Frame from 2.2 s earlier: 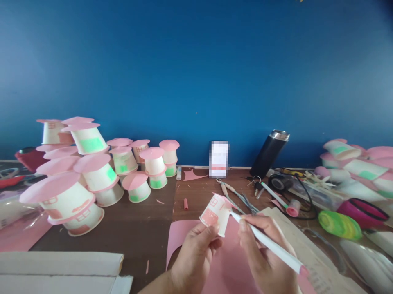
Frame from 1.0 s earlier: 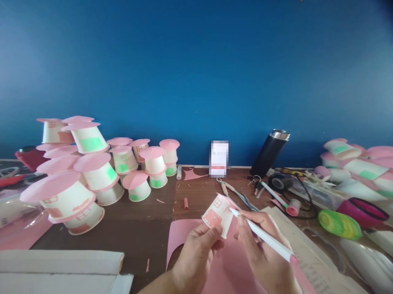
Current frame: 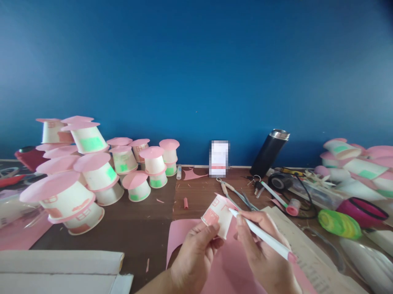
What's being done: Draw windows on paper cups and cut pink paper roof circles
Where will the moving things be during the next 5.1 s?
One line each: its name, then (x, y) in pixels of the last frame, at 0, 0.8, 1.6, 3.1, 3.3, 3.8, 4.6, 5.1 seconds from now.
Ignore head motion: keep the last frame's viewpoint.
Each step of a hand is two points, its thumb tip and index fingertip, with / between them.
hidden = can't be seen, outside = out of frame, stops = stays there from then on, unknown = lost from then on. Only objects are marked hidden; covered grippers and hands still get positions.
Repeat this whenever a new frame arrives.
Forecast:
left hand: (219, 222)/(221, 216) (215, 221)/(218, 216) (213, 221)/(211, 221) (214, 221)/(216, 218) stops
right hand: (240, 221)/(239, 218) (240, 220)/(239, 219) (239, 221)/(239, 219) (240, 220)/(239, 220) (239, 220)/(238, 219) (239, 222)/(238, 220) (237, 224)/(235, 223) (236, 224)/(235, 225)

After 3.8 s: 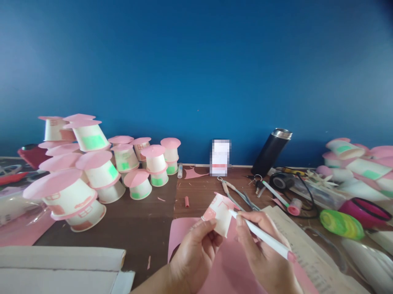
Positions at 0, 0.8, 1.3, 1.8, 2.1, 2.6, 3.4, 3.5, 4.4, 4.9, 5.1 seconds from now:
left hand: (215, 219)/(216, 217) (215, 219)/(215, 218) (214, 219)/(216, 216) (214, 219)/(217, 216) (214, 218)/(216, 212) (214, 219)/(216, 214) (222, 221)/(224, 223) (223, 221)/(224, 226) (220, 219)/(224, 216) (216, 218)/(218, 217) (216, 219)/(218, 216)

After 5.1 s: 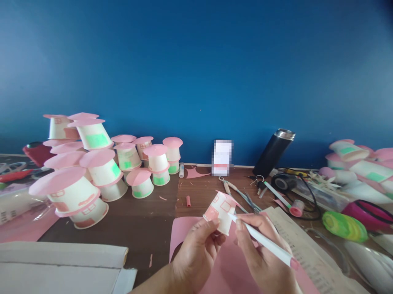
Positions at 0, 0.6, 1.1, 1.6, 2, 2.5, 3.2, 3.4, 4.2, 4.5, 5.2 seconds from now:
white marker with pink end: (262, 239) (264, 240) (274, 241) (269, 239) (268, 239) (267, 238) stops
left hand: (218, 218)/(219, 216) (216, 218)/(217, 216) (214, 218)/(216, 213) (218, 220)/(221, 214) (223, 220)/(226, 216) (225, 222)/(229, 221) (225, 222)/(230, 221) (225, 222)/(230, 220) (223, 220)/(227, 217) (223, 220)/(226, 215) (219, 220)/(222, 215)
right hand: (239, 225)/(238, 222) (240, 225)/(239, 222) (249, 224)/(247, 219) (246, 224)/(245, 219) stops

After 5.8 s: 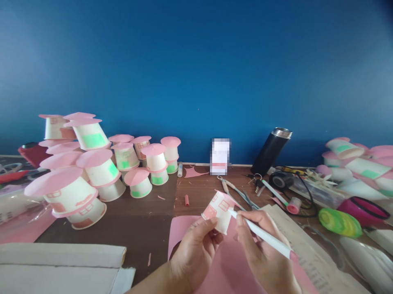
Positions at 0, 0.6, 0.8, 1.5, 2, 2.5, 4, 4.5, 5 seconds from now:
white marker with pink end: (262, 234) (270, 237) (267, 235) (263, 233) (262, 232) (269, 235) (266, 231) (264, 232) (263, 233)

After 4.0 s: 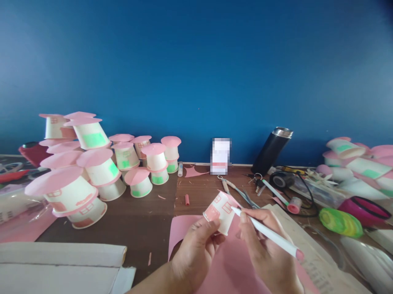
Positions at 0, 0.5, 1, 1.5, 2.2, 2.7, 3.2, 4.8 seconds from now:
small paper cup house with pink roof: (220, 212) (220, 213) (220, 213) (220, 212) (219, 211) (218, 205) (220, 203) (214, 196)
white marker with pink end: (266, 231) (265, 231) (263, 233) (262, 234) (271, 241) (262, 219) (248, 216) hidden
left hand: (218, 218)/(221, 215) (220, 218)/(223, 214) (219, 218)/(223, 214) (219, 218)/(224, 214) (215, 217)/(217, 212) (216, 215)/(216, 212) (221, 216)/(225, 209) (215, 208)/(214, 211)
right hand: (243, 219)/(243, 217) (241, 219)/(242, 218) (240, 220)/(240, 218) (239, 222)/(238, 221) (246, 223)/(244, 215) (245, 208)/(251, 195) (230, 211)/(234, 199) unknown

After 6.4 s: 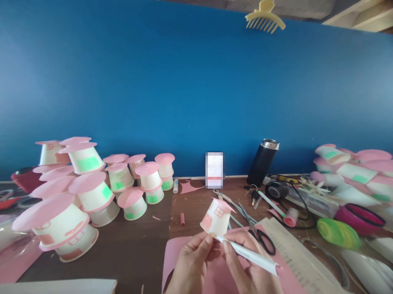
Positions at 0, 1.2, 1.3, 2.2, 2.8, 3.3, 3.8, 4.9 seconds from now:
left hand: (214, 235)/(218, 236) (213, 235)/(219, 236) (213, 235)/(218, 236) (208, 232)/(213, 235) (207, 233)/(210, 236) (206, 232)/(208, 235) (206, 231)/(207, 235) (202, 232)/(203, 232)

